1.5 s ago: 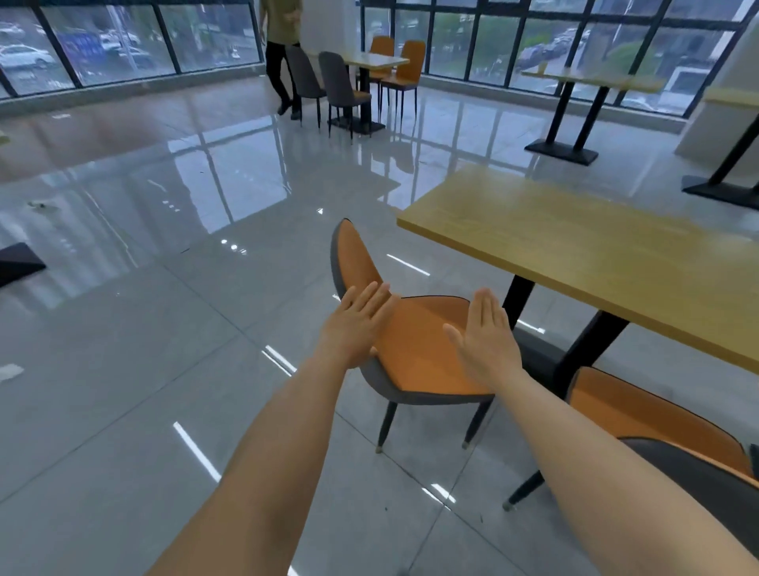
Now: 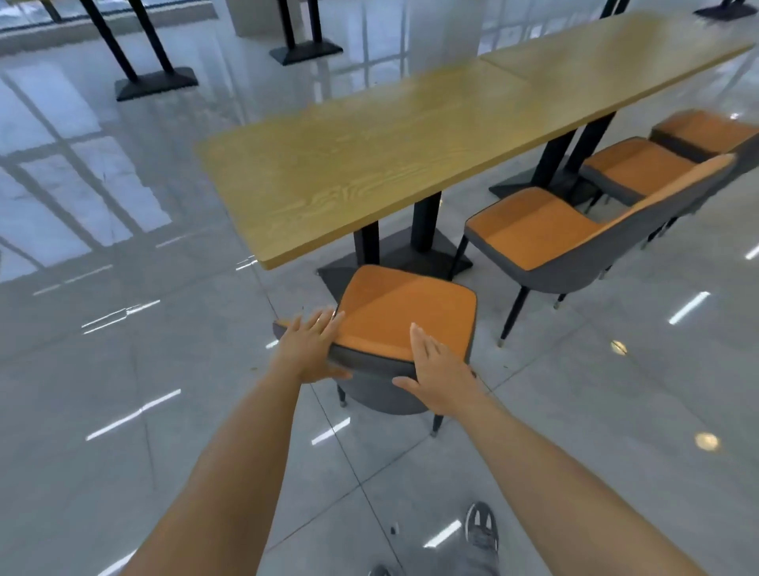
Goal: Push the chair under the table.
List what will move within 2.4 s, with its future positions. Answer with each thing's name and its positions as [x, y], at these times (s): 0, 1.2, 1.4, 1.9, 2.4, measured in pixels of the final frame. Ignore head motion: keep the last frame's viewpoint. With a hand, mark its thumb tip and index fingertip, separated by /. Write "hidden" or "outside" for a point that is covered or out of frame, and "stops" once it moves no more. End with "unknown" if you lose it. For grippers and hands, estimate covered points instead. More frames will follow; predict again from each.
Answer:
orange and gray chair: [391, 338] [473, 312] [484, 311] [476, 306] [472, 308]
left hand: [354, 370]/[344, 307] [500, 352]/[470, 352] [509, 349]/[480, 354] [508, 343]/[480, 342] [492, 352]/[466, 346]
right hand: [392, 377]/[413, 323] [548, 326]/[537, 314] [557, 318]/[548, 310] [550, 301]/[537, 296] [547, 311]/[536, 304]

